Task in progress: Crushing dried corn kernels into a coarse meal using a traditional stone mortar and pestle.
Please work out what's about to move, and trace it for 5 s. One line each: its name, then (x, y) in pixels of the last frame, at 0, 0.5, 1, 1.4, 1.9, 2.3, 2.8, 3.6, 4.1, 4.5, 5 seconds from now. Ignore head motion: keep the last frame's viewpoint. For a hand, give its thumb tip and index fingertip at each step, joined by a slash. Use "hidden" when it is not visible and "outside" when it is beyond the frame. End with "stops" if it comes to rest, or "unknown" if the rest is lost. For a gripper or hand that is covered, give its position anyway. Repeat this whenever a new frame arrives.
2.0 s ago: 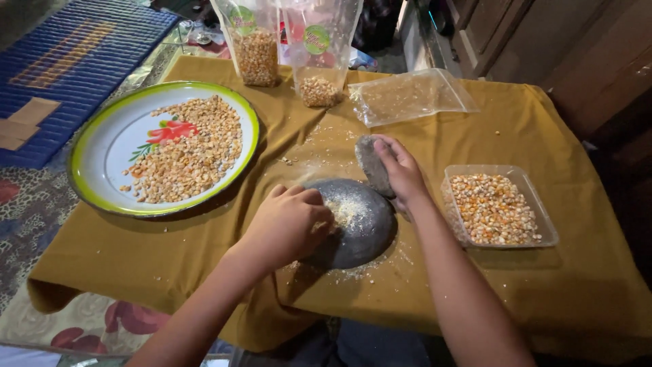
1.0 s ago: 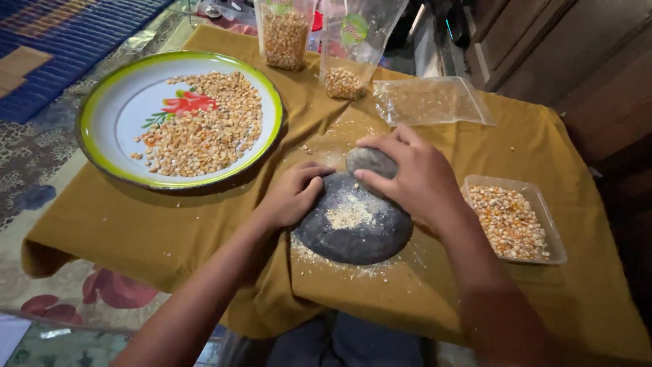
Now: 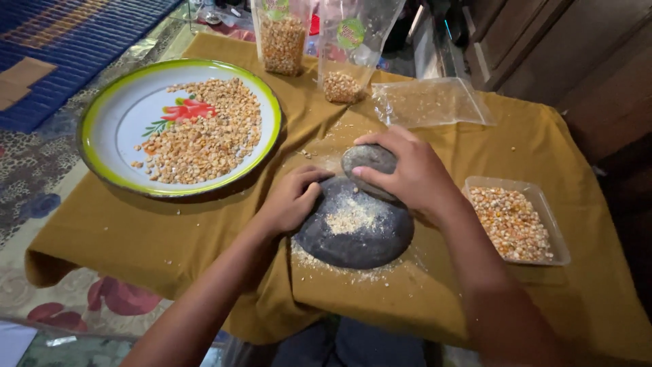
small grey pestle stone: (370, 168) (372, 158) (368, 169) (399, 155) (399, 166) stops
left hand: (315, 185)/(334, 175) (316, 185)/(334, 174) (315, 185)/(335, 174) (321, 185)/(339, 174) (352, 192)/(354, 191) (354, 204)/(352, 196) (353, 200)/(352, 197) (292, 190)/(298, 179) (163, 168)/(155, 170) (282, 184)/(291, 163) (510, 227)/(507, 219)
right hand: (356, 174)/(355, 143) (360, 170)/(360, 134) (355, 176)/(354, 146) (388, 140)/(393, 123) (401, 144)/(399, 134) stops

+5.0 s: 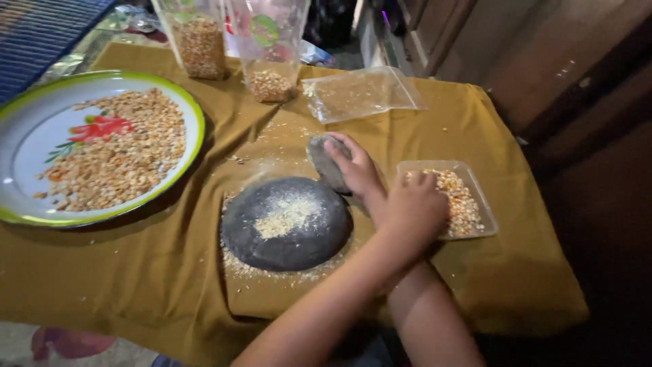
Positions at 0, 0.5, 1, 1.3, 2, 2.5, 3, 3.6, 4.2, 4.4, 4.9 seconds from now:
small grey pestle stone: (328, 161) (327, 162) (328, 163) (326, 155) (327, 163) (327, 163) (327, 163) (333, 169) (309, 189) (309, 182) (302, 183)
left hand: (443, 209)/(440, 202) (461, 218)/(462, 224) (456, 206)/(458, 209) (391, 202)/(392, 201) (277, 201)/(278, 201) (261, 196)/(282, 176) (294, 202)/(292, 199) (251, 191)/(266, 179) (246, 193)/(264, 177) stops
right hand: (324, 144)/(326, 133) (326, 142)/(325, 132) (326, 142)/(326, 132) (323, 142)/(323, 133) (325, 142)/(323, 134) (326, 144)/(325, 135) (325, 144)/(324, 135) (318, 174)/(321, 144) (299, 197)/(295, 173) (296, 191)/(293, 166) (293, 193)/(289, 168)

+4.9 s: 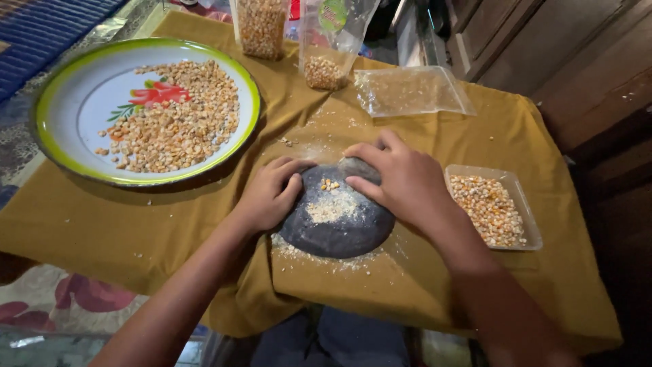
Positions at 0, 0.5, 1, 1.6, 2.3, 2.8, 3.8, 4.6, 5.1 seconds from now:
small grey pestle stone: (361, 173) (359, 175) (361, 174) (384, 154) (383, 156) (385, 156) (382, 155) (384, 156) (364, 163)
left hand: (299, 175)/(317, 161) (298, 175)/(317, 161) (299, 176)/(316, 161) (329, 185)/(339, 171) (350, 184)/(347, 184) (203, 154)/(207, 146) (330, 186)/(327, 182) (319, 175)/(325, 169) (296, 175)/(309, 165)
right hand: (352, 182)/(350, 157) (348, 185)/(349, 160) (348, 183)/(347, 155) (382, 138)/(387, 125) (379, 142)/(386, 127) (380, 144)/(386, 127) (376, 145)/(383, 129) (371, 149)/(382, 127) (349, 175)/(348, 143)

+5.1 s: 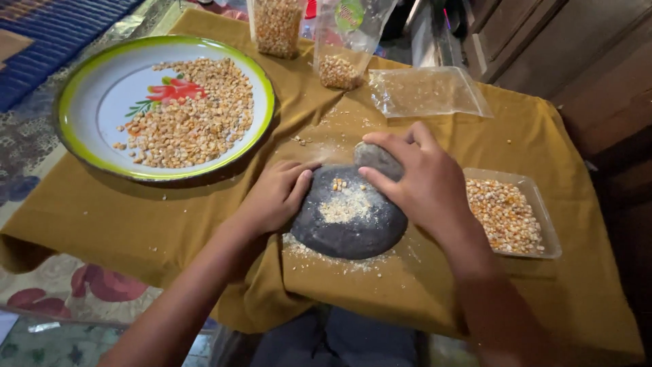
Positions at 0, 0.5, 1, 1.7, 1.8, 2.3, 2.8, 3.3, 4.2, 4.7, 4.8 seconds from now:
small grey pestle stone: (379, 163) (386, 163) (376, 170) (381, 159) (372, 173) (395, 155) stops
left hand: (310, 174)/(323, 163) (309, 172)/(321, 164) (307, 174)/(320, 165) (309, 174)/(320, 164) (309, 173)/(320, 164) (310, 175)/(321, 164) (334, 180)/(347, 170) (359, 194)/(357, 190) (140, 137)/(134, 139) (310, 185)/(315, 178) (332, 187)/(330, 183)
right hand: (363, 175)/(364, 142) (372, 176)/(375, 142) (362, 180)/(365, 151) (365, 168)/(372, 135) (357, 181)/(361, 154) (378, 162)/(383, 125) (397, 141)/(397, 127) (401, 140)/(400, 127) (398, 140)/(395, 129) stops

